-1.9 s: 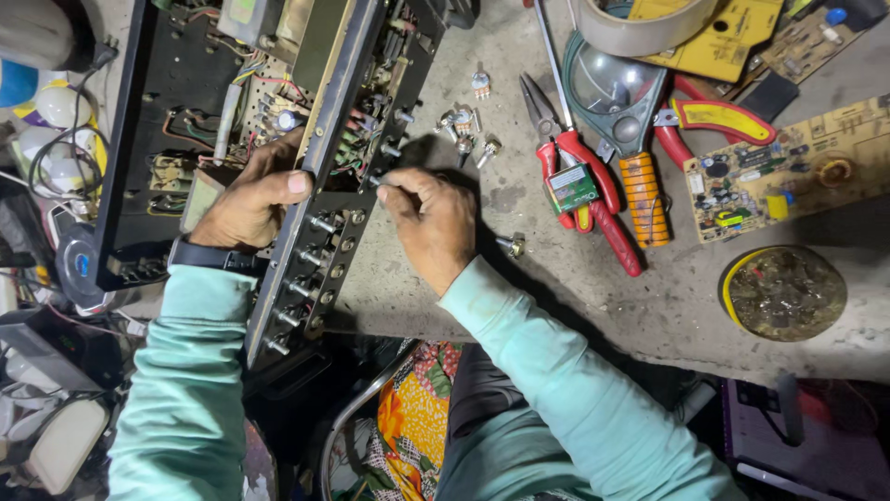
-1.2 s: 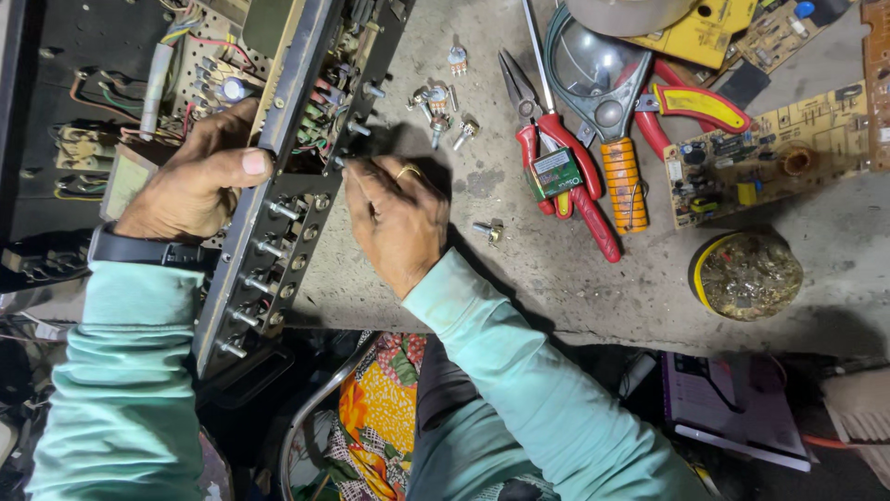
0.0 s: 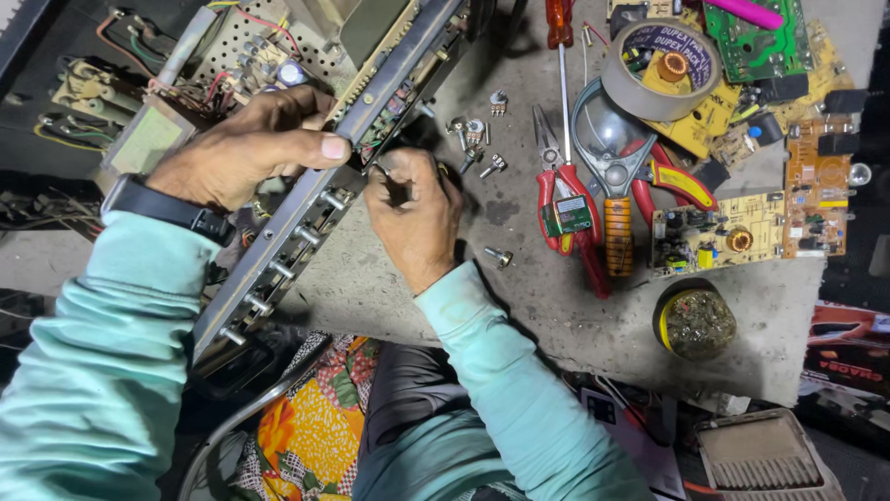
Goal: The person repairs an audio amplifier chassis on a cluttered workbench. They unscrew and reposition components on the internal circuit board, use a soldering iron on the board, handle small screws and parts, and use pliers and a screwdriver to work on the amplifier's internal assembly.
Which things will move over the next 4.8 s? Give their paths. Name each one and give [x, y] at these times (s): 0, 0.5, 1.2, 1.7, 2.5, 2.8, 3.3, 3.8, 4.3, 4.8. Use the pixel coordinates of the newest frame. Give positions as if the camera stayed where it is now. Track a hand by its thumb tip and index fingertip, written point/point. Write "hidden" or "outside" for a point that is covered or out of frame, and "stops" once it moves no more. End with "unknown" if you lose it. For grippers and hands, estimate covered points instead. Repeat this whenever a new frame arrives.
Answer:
open black amplifier chassis: [229, 84] [204, 112] [234, 111] [242, 103] [216, 83] [243, 62] [250, 66] [236, 74] stops
small green box: [569, 216] [569, 216] [569, 216] [724, 142] [655, 196] stops
small metal potentiometer: [499, 256] [499, 256] [499, 256] [499, 256] [548, 252] [558, 268] [548, 264] stops
left hand: [339, 153]/[349, 123] [356, 150]/[350, 133] [364, 156]/[354, 119] [363, 208]/[351, 102] [338, 217]/[349, 98] [328, 216]/[362, 87] [332, 210]/[359, 97] [352, 200]/[320, 104] [344, 198]/[348, 130] [352, 196]/[355, 134]
right hand: [372, 175]/[387, 158] [462, 185]/[462, 133] [574, 144]/[570, 125] [668, 194]/[733, 132] [540, 273]/[558, 250] [548, 289]/[567, 260] [529, 299]/[562, 263] [538, 297]/[557, 282] [549, 294]/[565, 286] [575, 191]/[603, 180]

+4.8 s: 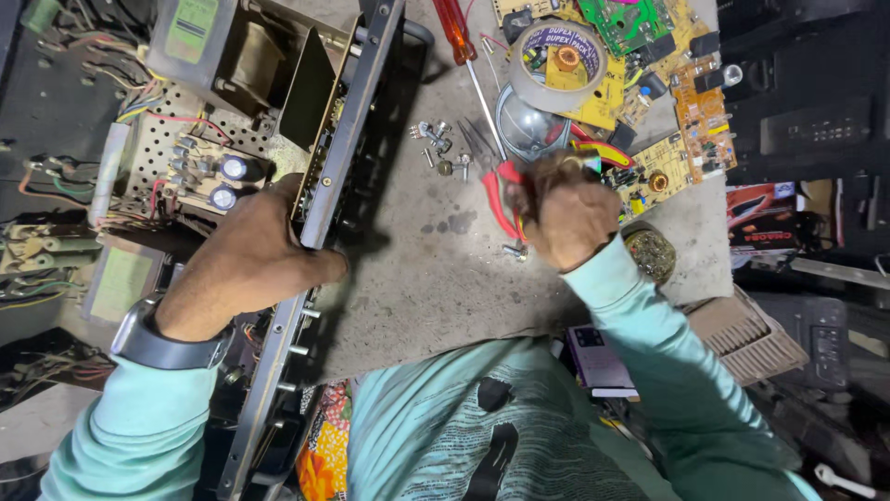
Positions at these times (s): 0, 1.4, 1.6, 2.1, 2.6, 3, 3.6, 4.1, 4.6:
open black amplifier chassis: [188, 188] [344, 140] [337, 158] [42, 266] outside [96, 205] [167, 176] [198, 171] [190, 165]
tiny metal ring nut: hidden hidden hidden hidden [286, 247] [328, 226] [369, 206] [355, 214] [351, 211]
left hand: [336, 263]/[313, 201] [462, 191]/[450, 182] [447, 203]/[432, 184] [182, 197]/[206, 192] outside [88, 188]/[124, 62] [283, 231]/[214, 119] [310, 242]/[269, 154] [308, 240]/[255, 166]
right hand: [520, 188]/[540, 171] [486, 224]/[496, 219] [430, 252]/[415, 253] [293, 345]/[231, 306] [187, 485]/[171, 361] [323, 240]/[319, 226] [373, 220]/[376, 200] [363, 219]/[360, 202] [361, 226]/[357, 201]

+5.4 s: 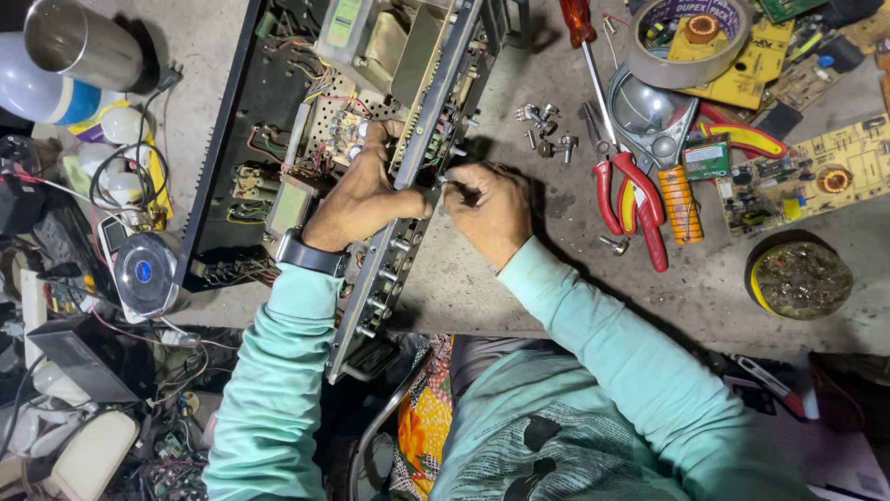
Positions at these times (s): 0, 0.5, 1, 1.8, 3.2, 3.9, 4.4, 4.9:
left hand: [421, 206]/[410, 134] [436, 202]/[414, 135] [436, 199]/[396, 139] [420, 173]/[388, 134] [393, 181]/[408, 130] [393, 172]/[398, 138] [406, 180]/[410, 155] [402, 196]/[403, 143]
right hand: [447, 186]/[449, 170] [447, 188]/[447, 170] [451, 194]/[456, 178] [453, 190]/[457, 184] [456, 196]/[457, 189] stops

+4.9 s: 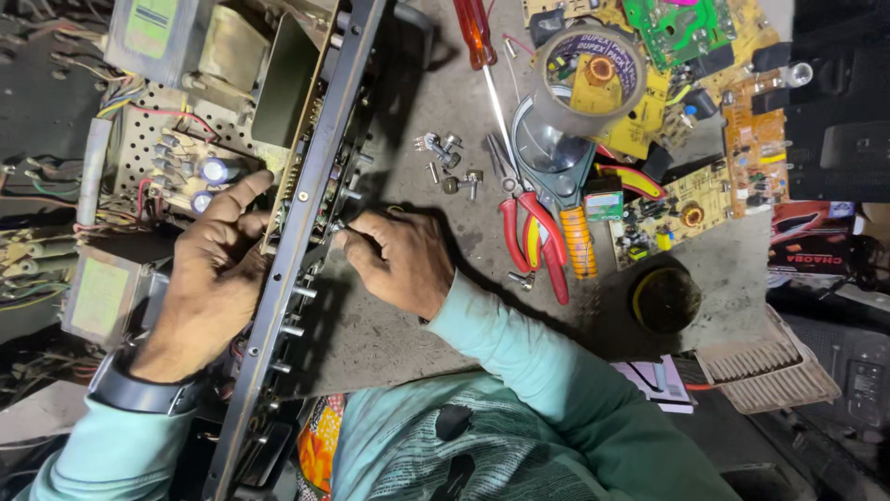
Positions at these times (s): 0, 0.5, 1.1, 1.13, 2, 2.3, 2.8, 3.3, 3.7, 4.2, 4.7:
open black amplifier chassis: [174, 195] [178, 191] [189, 199] [189, 198] [171, 205] [189, 204] [191, 214] stops
red-handled knife: [553, 269] [553, 269] [553, 269] [553, 269] [593, 292] [649, 276] [394, 239] [394, 216] [398, 227] [408, 203] [386, 208]
left hand: [281, 246]/[272, 177] [278, 245]/[276, 176] [275, 243]/[276, 185] [276, 242]/[275, 184] [277, 263]/[278, 184] [283, 257]/[284, 188] [288, 261]/[300, 209] [281, 277]/[278, 186] [278, 273]/[287, 184] [274, 274]/[296, 201] [277, 271]/[288, 192]
right hand: [346, 239]/[344, 232] [423, 240]/[433, 218] [604, 267]/[621, 262] [587, 266]/[606, 256] [602, 323]/[626, 283] [619, 311]/[627, 263] [405, 248]/[397, 220] [405, 217]/[398, 213] [403, 234]/[396, 209] [411, 201]/[413, 179] [383, 216]/[392, 194]

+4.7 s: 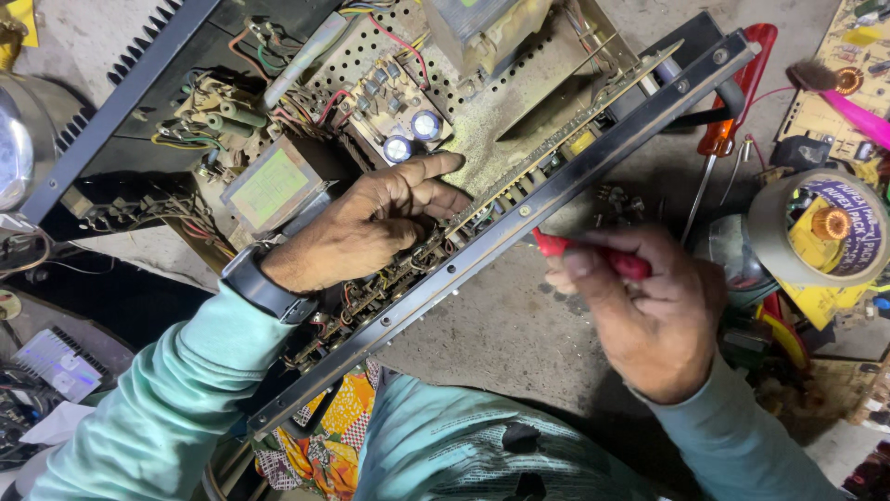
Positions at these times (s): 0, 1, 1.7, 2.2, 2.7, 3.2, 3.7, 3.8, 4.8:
red-handled knife: [563, 248] [576, 237] [573, 233] [567, 243] [566, 247] [550, 259] [578, 259] [572, 255] [606, 338]
left hand: [410, 238]/[463, 172] [415, 233]/[463, 158] [411, 237]/[463, 158] [412, 233]/[467, 159] [420, 231]/[465, 157] [418, 238]/[463, 155] [408, 241]/[462, 163] [406, 241]/[461, 164] [438, 206]/[464, 170]
right hand: [567, 260]/[581, 240] [601, 232]/[599, 230] [596, 230]/[595, 228] [582, 246]/[592, 236] [577, 248]/[592, 237] [554, 259]/[562, 244] [605, 253]/[614, 244] [596, 253]/[605, 244] [506, 264]/[517, 252]

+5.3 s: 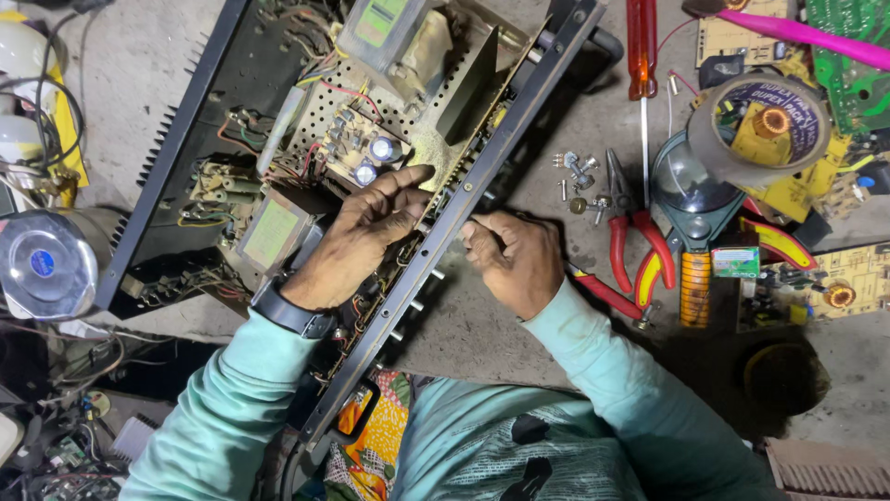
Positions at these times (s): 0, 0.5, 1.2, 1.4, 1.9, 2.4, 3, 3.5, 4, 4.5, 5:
left hand: [417, 209]/[429, 174] [415, 205]/[433, 183] [413, 203]/[430, 186] [414, 203]/[429, 185] [409, 202]/[427, 179] [394, 200]/[418, 174] [388, 198]/[407, 169] [378, 195]/[399, 167] [374, 199]/[397, 166] [384, 203]/[409, 168] [388, 207]/[414, 167]
right hand: [467, 226]/[465, 227] [466, 230]/[473, 220] [465, 226]/[473, 219] [464, 221]/[479, 227] [466, 226]/[487, 229] [468, 227]/[478, 214] [464, 218]/[472, 217] [464, 219]/[472, 211] stops

